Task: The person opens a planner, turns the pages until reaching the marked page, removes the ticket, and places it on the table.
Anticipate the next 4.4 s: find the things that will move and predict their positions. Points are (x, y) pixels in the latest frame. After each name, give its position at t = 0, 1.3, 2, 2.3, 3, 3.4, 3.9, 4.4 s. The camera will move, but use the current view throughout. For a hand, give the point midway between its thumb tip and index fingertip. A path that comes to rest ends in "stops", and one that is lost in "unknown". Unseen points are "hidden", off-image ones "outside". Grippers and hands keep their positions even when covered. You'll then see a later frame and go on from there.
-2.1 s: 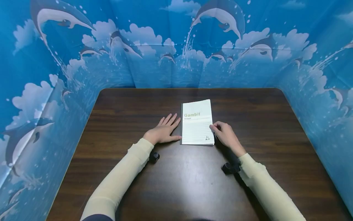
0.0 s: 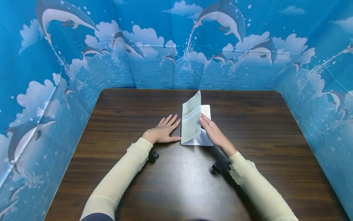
white lined notebook: (195, 123) (190, 121) (183, 121) (181, 122) (180, 123) (180, 123) stops
left hand: (177, 128) (154, 112) (159, 112) (154, 116) (150, 122) unknown
right hand: (194, 114) (175, 131) (174, 138) unknown

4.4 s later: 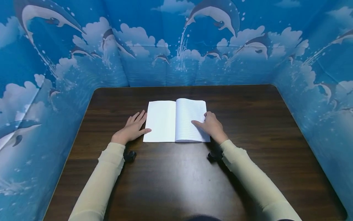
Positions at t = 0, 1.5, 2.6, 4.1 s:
right hand: (196, 119) (192, 120) (200, 117) (181, 108)

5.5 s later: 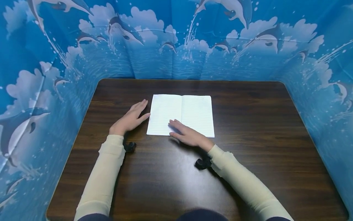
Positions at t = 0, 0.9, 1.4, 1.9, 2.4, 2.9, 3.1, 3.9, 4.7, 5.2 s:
left hand: (144, 107) (149, 114) stops
right hand: (165, 127) (167, 129) (201, 108) (201, 108) (199, 109) (200, 111) (201, 111) (207, 109) (195, 102) (188, 102)

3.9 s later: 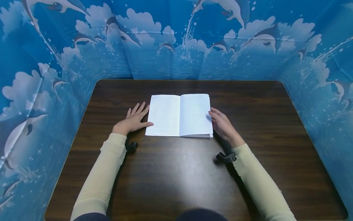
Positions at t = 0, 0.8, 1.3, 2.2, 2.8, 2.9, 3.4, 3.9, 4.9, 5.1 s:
right hand: (206, 109) (193, 102) (186, 102) (178, 107) (173, 111) (172, 112) (165, 124) unknown

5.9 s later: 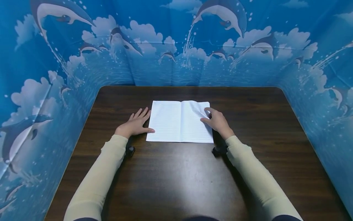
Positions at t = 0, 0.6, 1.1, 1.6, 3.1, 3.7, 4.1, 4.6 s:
right hand: (199, 114) (204, 114) (201, 119) (202, 118) (178, 114) (167, 128) (167, 132) (191, 117)

